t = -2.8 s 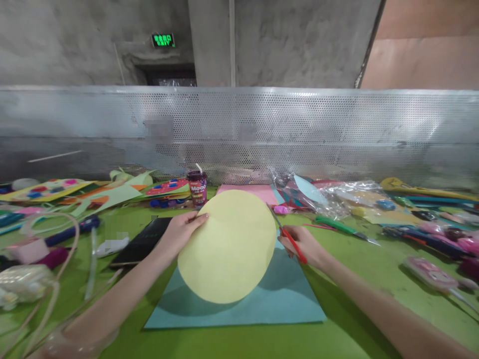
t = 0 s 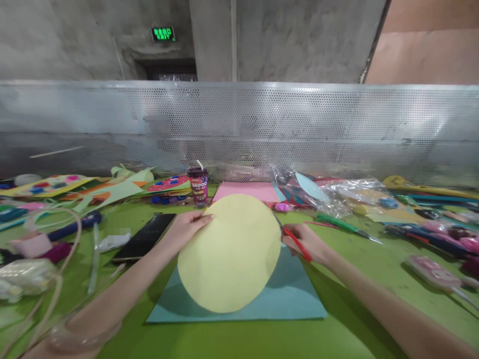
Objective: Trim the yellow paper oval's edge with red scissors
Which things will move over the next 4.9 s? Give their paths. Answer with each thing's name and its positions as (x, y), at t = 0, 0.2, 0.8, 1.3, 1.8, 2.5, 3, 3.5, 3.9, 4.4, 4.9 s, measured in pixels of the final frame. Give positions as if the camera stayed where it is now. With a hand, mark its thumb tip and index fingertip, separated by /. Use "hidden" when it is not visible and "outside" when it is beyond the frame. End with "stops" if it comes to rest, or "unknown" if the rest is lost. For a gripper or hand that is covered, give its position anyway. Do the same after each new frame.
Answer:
yellow paper oval: (230, 253) (229, 254) (229, 254) (228, 259) (234, 283) (234, 233) (235, 243) stops
red-handled scissors: (290, 234) (290, 235) (289, 235) (291, 232) (288, 234) (293, 225) (294, 229) stops
left hand: (214, 217)/(217, 217) (215, 218)/(217, 220) (214, 217)/(216, 219) (216, 221)/(217, 226) (226, 235)/(217, 245) (211, 214)/(213, 213) stops
right hand: (283, 238)/(287, 244) (283, 238)/(287, 244) (282, 238)/(290, 244) (283, 235)/(293, 243) (275, 236)/(277, 235) (287, 229)/(294, 235) (290, 235)/(293, 238) stops

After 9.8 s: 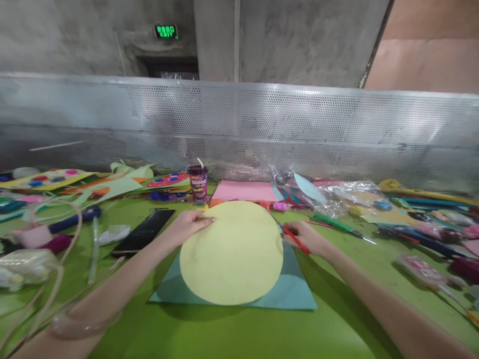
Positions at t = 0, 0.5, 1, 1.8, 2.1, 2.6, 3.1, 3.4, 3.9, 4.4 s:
yellow paper oval: (232, 252) (232, 252) (232, 252) (232, 252) (232, 251) (232, 250) (232, 253) (232, 258) stops

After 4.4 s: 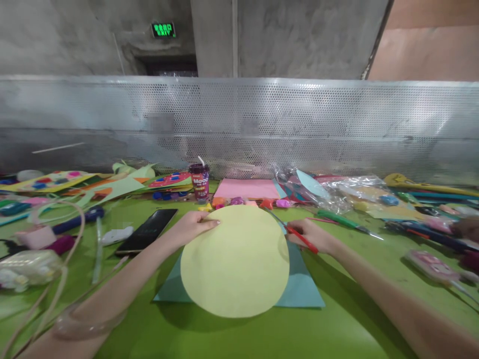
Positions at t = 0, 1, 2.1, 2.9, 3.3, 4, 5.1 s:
yellow paper oval: (235, 260) (236, 262) (235, 262) (234, 261) (234, 262) (233, 263) (233, 272)

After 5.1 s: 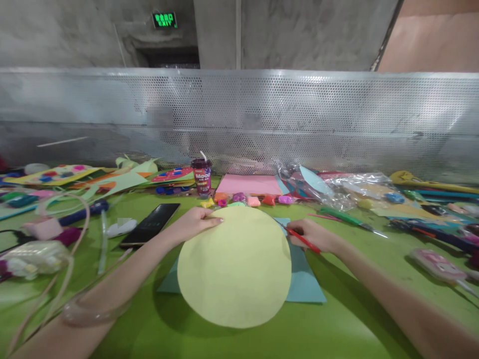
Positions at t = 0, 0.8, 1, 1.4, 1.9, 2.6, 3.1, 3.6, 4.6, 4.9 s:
yellow paper oval: (235, 266) (233, 259) (236, 248) (240, 240) (251, 211) (239, 216) (239, 222) stops
red-handled scissors: (296, 234) (299, 228) (299, 221) (293, 214) (301, 210) (292, 218) stops
left hand: (225, 221)/(222, 228) (222, 218)/(221, 223) (220, 213)/(220, 214) (219, 206)/(221, 206) (222, 209)/(224, 209) (211, 197)/(213, 197) stops
right hand: (294, 239)/(297, 242) (293, 229)/(304, 234) (292, 221)/(302, 226) (282, 219)/(283, 223) (286, 212)/(283, 213) (286, 222)/(289, 228) (288, 228)/(288, 232) stops

